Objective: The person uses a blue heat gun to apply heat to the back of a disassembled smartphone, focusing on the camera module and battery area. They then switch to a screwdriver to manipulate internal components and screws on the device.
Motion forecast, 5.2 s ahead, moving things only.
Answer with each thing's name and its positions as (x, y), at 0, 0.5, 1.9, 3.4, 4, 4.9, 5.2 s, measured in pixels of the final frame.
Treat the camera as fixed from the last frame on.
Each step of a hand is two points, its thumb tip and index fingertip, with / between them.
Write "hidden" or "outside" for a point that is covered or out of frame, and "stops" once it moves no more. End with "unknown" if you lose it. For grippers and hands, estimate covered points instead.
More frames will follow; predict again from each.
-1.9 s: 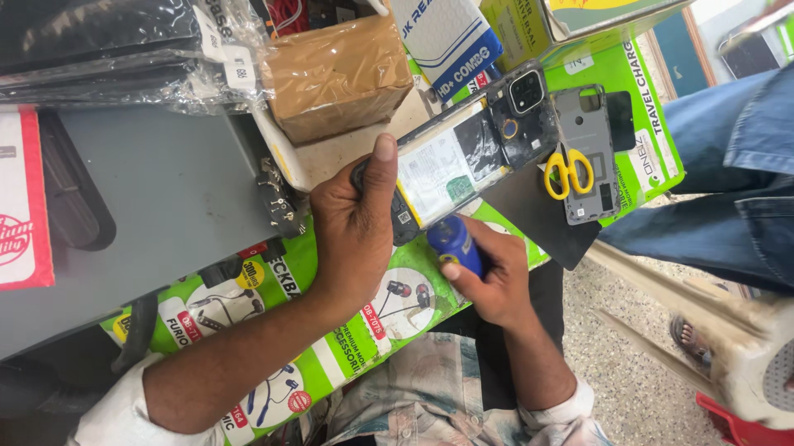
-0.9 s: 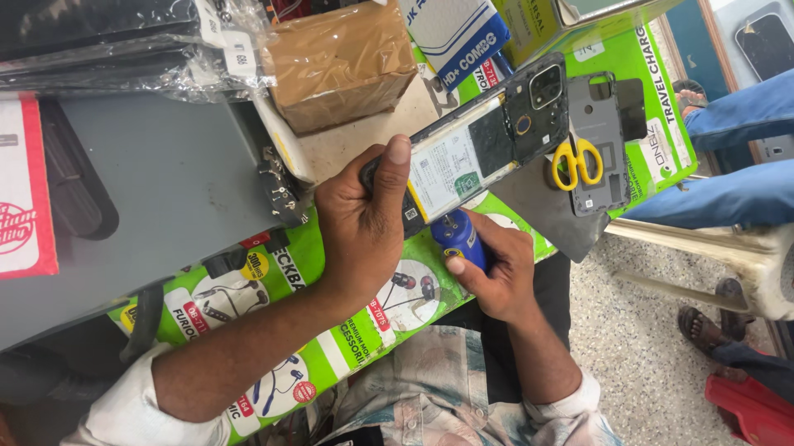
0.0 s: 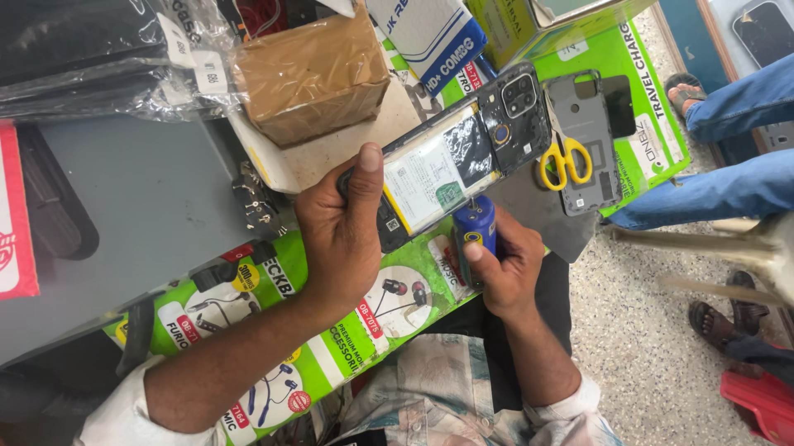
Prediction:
black smartphone with exposed battery: (447, 159) (456, 160) (448, 153) (452, 143) (480, 208) (431, 147) (435, 157)
blue and yellow handheld tool: (474, 235) (480, 234) (472, 233) (507, 234) (564, 213) (459, 254) (454, 256)
left hand: (369, 157)/(404, 188) (379, 161)/(411, 180) (367, 148)/(403, 182) (417, 167)/(408, 183) (470, 238)/(470, 223) (420, 160)/(411, 143) (431, 175)/(417, 148)
right hand: (469, 246)/(467, 206) (474, 244)/(475, 201) (462, 246)/(466, 201) (523, 236)/(499, 194) (603, 219)/(572, 172) (450, 278)/(442, 230) (447, 281)/(440, 233)

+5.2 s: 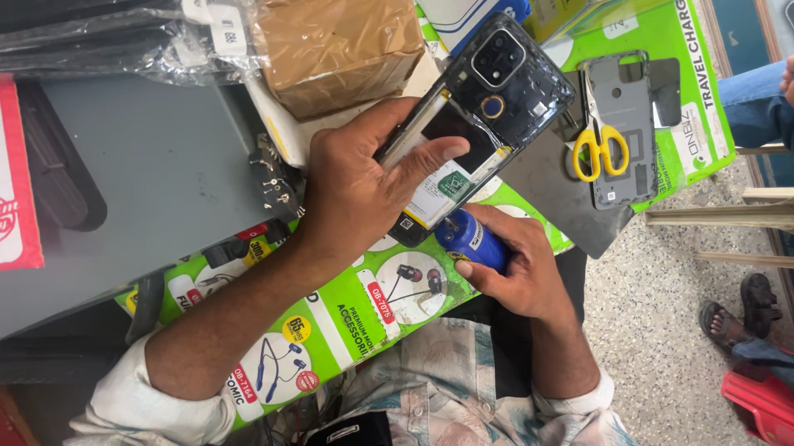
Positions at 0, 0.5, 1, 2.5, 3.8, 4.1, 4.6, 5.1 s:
black smartphone with exposed battery: (464, 134) (466, 144) (486, 192) (470, 154) (470, 159) (472, 161) (470, 159) (466, 161)
blue and yellow handheld tool: (471, 243) (485, 231) (556, 231) (511, 220) (523, 213) (513, 221) stops
left hand: (458, 153)/(444, 122) (461, 159)/(450, 132) (466, 172)/(450, 178) (454, 143)/(442, 156) (457, 150)/(447, 153) (459, 151)/(443, 160) (455, 153)/(438, 165) (452, 153)/(431, 170)
right hand: (463, 269)/(457, 217) (477, 252)/(470, 210) (556, 216)/(526, 192) (506, 245)/(493, 206) (515, 229)/(501, 196) (503, 242)/(494, 200) (499, 239)/(495, 193) (500, 237)/(497, 192)

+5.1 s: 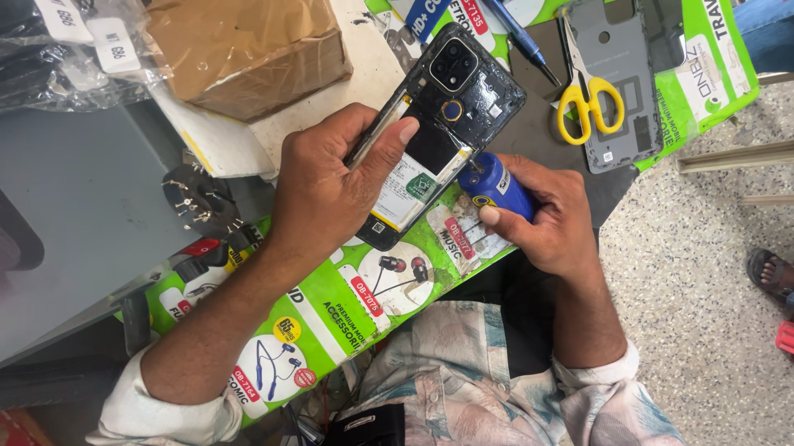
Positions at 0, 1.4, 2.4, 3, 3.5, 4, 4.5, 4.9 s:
blue and yellow handheld tool: (496, 190) (500, 186) (517, 176) (506, 182) (506, 182) (502, 187) (506, 179) (508, 179)
left hand: (410, 130)/(394, 150) (408, 124)/(402, 138) stops
right hand: (484, 215)/(480, 164) (487, 211)/(483, 165) (509, 192)/(496, 160) (493, 208)/(491, 163) (495, 206)/(492, 160) (492, 211)/(488, 165) (493, 204)/(493, 158) (496, 203)/(492, 155)

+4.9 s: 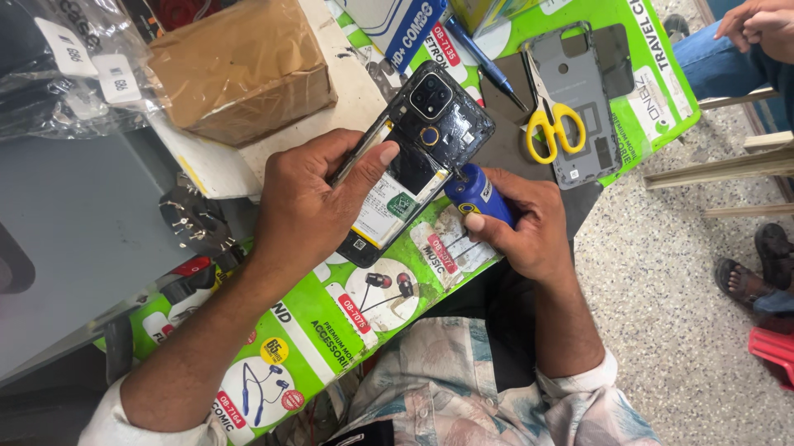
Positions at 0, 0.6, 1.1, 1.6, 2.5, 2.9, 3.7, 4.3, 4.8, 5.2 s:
black smartphone with exposed battery: (404, 164) (402, 166) (397, 199) (391, 203) (383, 184) (384, 197) (384, 200) (382, 202) (387, 193) (388, 203)
blue and yellow handheld tool: (480, 199) (489, 195) (539, 192) (490, 203) (471, 212) (467, 218) (473, 211) (467, 220) (470, 216) (468, 225)
left hand: (390, 153)/(385, 164) (390, 153)/(386, 159) (400, 191)/(367, 190) (422, 234)/(385, 156) (413, 218)/(370, 117) (414, 222)/(362, 111) (412, 228)/(368, 114) (416, 239)/(361, 122) (420, 241)/(359, 117) (420, 243)/(370, 123)
right hand: (471, 221)/(465, 178) (489, 205)/(473, 182) (574, 181)/(510, 174) (490, 214)/(468, 190) (460, 235)/(453, 201) (456, 241)/(452, 200) (468, 233)/(461, 202) (461, 247)/(454, 208) (469, 248)/(458, 213) (461, 252)/(454, 214)

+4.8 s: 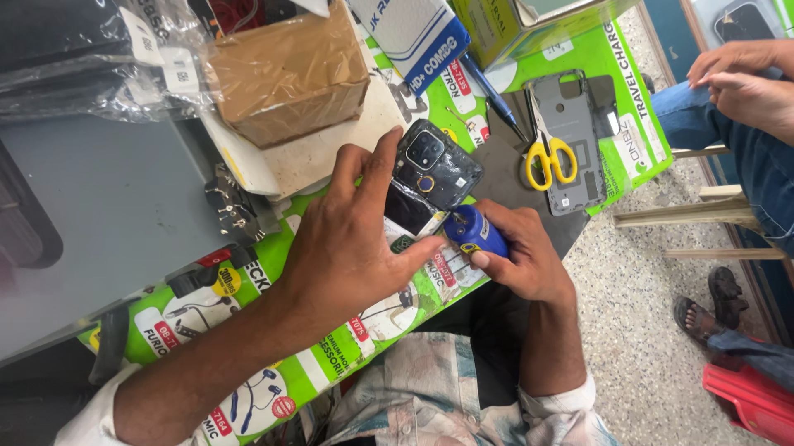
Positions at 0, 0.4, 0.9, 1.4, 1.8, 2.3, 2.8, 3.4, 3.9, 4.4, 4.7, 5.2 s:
blue and yellow handheld tool: (478, 234) (474, 243) (482, 232) (476, 236) (477, 235) (496, 229) (477, 237) (479, 231) (479, 230) (476, 240) (475, 238) (493, 234)
right hand: (477, 262)/(464, 232) (469, 266)/(460, 233) (478, 256)/(470, 235) (473, 260)/(464, 228) (473, 258)/(464, 228) (497, 238)/(476, 228) (470, 262)/(464, 233) (470, 258)/(465, 222) (468, 250)/(468, 216) (466, 265)/(463, 232) (466, 263)/(465, 231) (486, 255)/(479, 237)

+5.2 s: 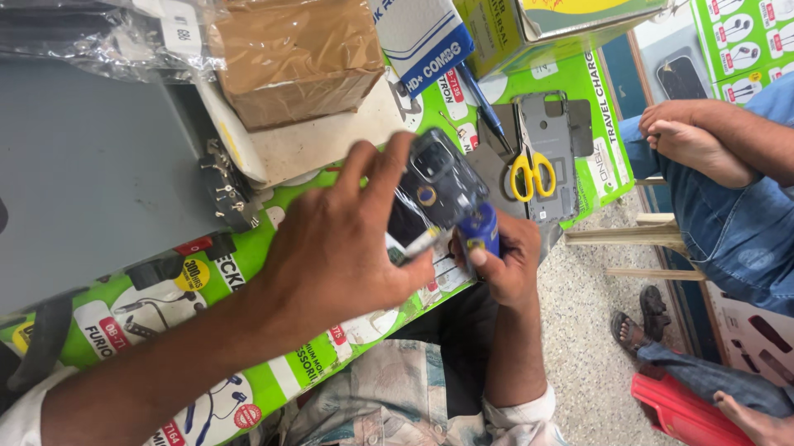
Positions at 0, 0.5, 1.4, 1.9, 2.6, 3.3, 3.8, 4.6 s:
black smartphone with exposed battery: (412, 213) (409, 215) (402, 216) (408, 212) (407, 204) (408, 196) (404, 194) (402, 196)
blue and yellow handheld tool: (479, 235) (460, 248) (444, 251) (453, 244) (457, 235) (461, 228) stops
left hand: (426, 259)/(400, 136) (422, 257)/(407, 136) (411, 252)/(419, 135) (414, 252)/(420, 124) (422, 253)/(411, 120) (417, 242)/(410, 116) (420, 242)/(400, 117) (419, 240)/(393, 114)
right hand: (473, 256)/(463, 238) (448, 270)/(451, 232) (433, 277)/(437, 234) (441, 269)/(442, 225) (446, 259)/(444, 227) (449, 247)/(449, 217) (455, 239)/(451, 220) (455, 251)/(449, 223)

